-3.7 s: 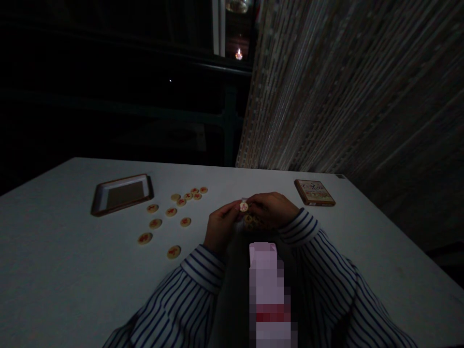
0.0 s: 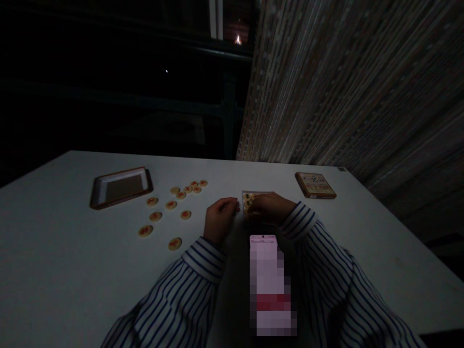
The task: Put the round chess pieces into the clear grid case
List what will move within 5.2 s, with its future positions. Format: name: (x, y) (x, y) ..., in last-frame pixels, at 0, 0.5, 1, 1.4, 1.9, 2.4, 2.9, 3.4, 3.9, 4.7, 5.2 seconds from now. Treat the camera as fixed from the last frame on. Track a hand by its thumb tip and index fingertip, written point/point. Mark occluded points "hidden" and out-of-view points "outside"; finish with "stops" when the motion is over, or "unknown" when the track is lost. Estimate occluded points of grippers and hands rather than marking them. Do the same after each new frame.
round wooden chess piece with red character: (203, 183) (203, 183) (203, 183) (203, 183) (203, 183) (202, 183) (202, 178) (207, 178) (219, 181) (239, 194) (246, 204)
left hand: (238, 201)/(238, 201) (237, 200)/(237, 201) (220, 196)/(218, 194) (200, 185)/(196, 182) (205, 184)/(201, 184) (205, 183)/(203, 184) (206, 178)/(204, 176) (209, 181)/(208, 178) (221, 186)/(221, 181) (247, 198)/(241, 192) (254, 208)/(246, 201)
right hand: (253, 218)/(251, 215) (260, 194)/(256, 195) (255, 188)/(252, 190) (231, 177)/(225, 177) (215, 180)/(210, 181) (214, 180)/(208, 182) (219, 177)/(212, 177) (229, 175)/(221, 175) (245, 176)/(235, 176) (255, 190)/(246, 189) (254, 202)/(247, 202)

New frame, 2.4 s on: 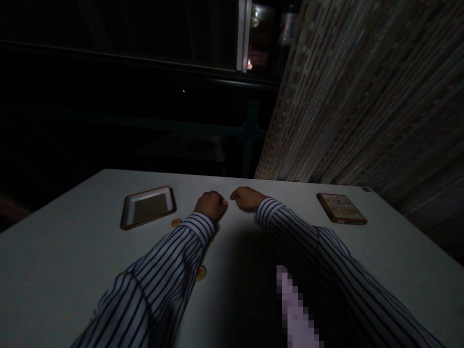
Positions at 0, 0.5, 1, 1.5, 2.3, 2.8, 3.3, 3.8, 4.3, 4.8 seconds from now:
round wooden chess piece with red character: (225, 203) (226, 198) (231, 199) (244, 204) (268, 220) (275, 231) (278, 232) (277, 229) (278, 232) (277, 233)
left hand: (227, 203)/(225, 204) (230, 199)/(227, 196) (234, 203)/(232, 199) (246, 210)/(246, 203) (277, 226)/(268, 217) (285, 237)/(274, 227) (286, 241)/(278, 229) (280, 236)/(272, 228) (277, 234)/(277, 228) (276, 234)/(275, 229)
right hand: (236, 201)/(229, 201) (242, 197)/(234, 196) (254, 197)/(244, 196) (270, 199)/(260, 198) (283, 216)/(272, 214) (283, 229)/(275, 228) (285, 233)/(279, 230) (284, 235)/(276, 227) (283, 234)/(278, 230) (280, 234)/(275, 230)

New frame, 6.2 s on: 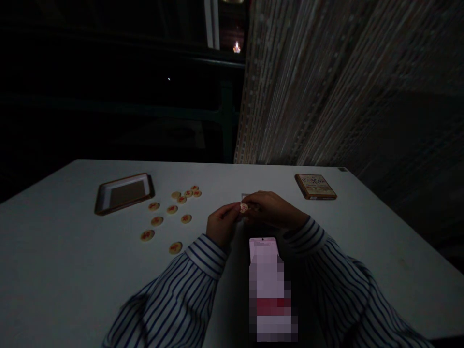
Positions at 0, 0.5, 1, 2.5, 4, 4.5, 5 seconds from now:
left hand: (241, 207)/(242, 205) (238, 208)/(238, 208) (238, 209)/(239, 209) (238, 208)/(239, 208) (238, 210)/(238, 210) (242, 215)/(243, 212) (243, 216)/(242, 217)
right hand: (245, 212)/(242, 208) (251, 210)/(250, 209) (252, 212)/(249, 208) (253, 213)/(252, 214) (264, 199)/(258, 196) (282, 210)/(276, 206) (280, 212)/(277, 211)

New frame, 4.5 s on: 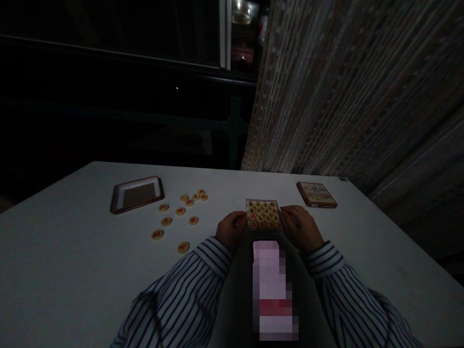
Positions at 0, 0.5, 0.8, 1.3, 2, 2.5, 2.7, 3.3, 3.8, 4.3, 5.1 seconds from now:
round wooden chess piece with red character: (183, 247) (183, 247) (183, 247) (183, 247) (183, 247) (183, 247) (184, 249) (182, 247) (186, 241) (202, 236) (225, 227)
left hand: (247, 218)/(247, 216) (248, 220)/(247, 220) (248, 219)/(247, 221) (242, 222)/(244, 221) (182, 262)/(180, 247) (185, 257)/(181, 244) (185, 255)/(182, 245) (183, 252)/(185, 243) (189, 247)/(190, 237) (208, 243)/(205, 229) (232, 231)/(229, 221)
right hand: (285, 215)/(279, 211) (283, 217)/(280, 216) (282, 218)/(281, 218) (284, 212)/(281, 212) (228, 229)/(221, 223) (198, 246)/(196, 245) (195, 248)/(192, 246) (196, 247)/(189, 249) (202, 241)/(191, 244) (220, 238)/(205, 235) (248, 227)/(239, 222)

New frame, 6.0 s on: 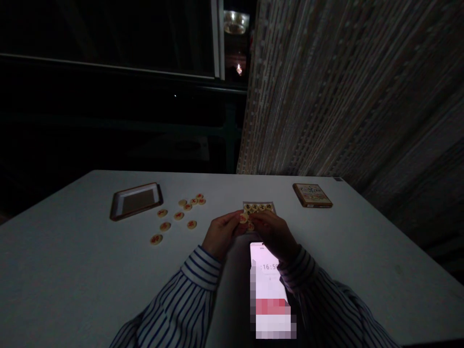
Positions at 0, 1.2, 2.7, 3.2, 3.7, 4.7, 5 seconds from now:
round wooden chess piece with red character: (244, 217) (253, 210) (258, 216) hidden hidden hidden hidden
right hand: (255, 222)/(248, 218) (255, 216)/(251, 208) (261, 219)/(259, 217) (261, 218)/(259, 218) (262, 218)/(260, 220) (259, 218)/(253, 213) (254, 218)/(250, 218)

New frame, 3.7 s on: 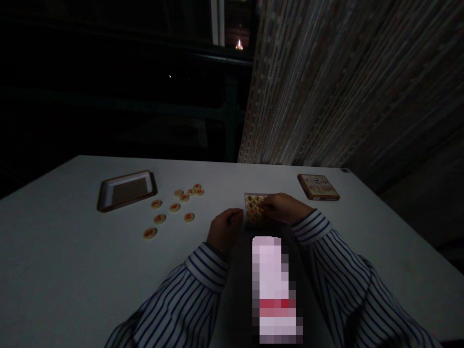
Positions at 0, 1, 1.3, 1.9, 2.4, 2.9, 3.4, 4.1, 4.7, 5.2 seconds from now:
left hand: (242, 215)/(244, 213) (242, 215)/(244, 213) (242, 215)/(244, 213) (242, 215)/(244, 213) (242, 215)/(244, 213) (248, 222)/(251, 218) (249, 225)/(252, 220) (248, 223)/(251, 218) (239, 219)/(241, 221) (240, 217)/(240, 220)
right hand: (265, 211)/(262, 212) (262, 211)/(255, 206) (256, 211)/(252, 210) (253, 211)/(250, 210) (253, 210)/(251, 210) (266, 210)/(260, 208) (266, 211)/(261, 209) (266, 211)/(260, 207) (274, 199)/(271, 200) (283, 203)/(284, 206)

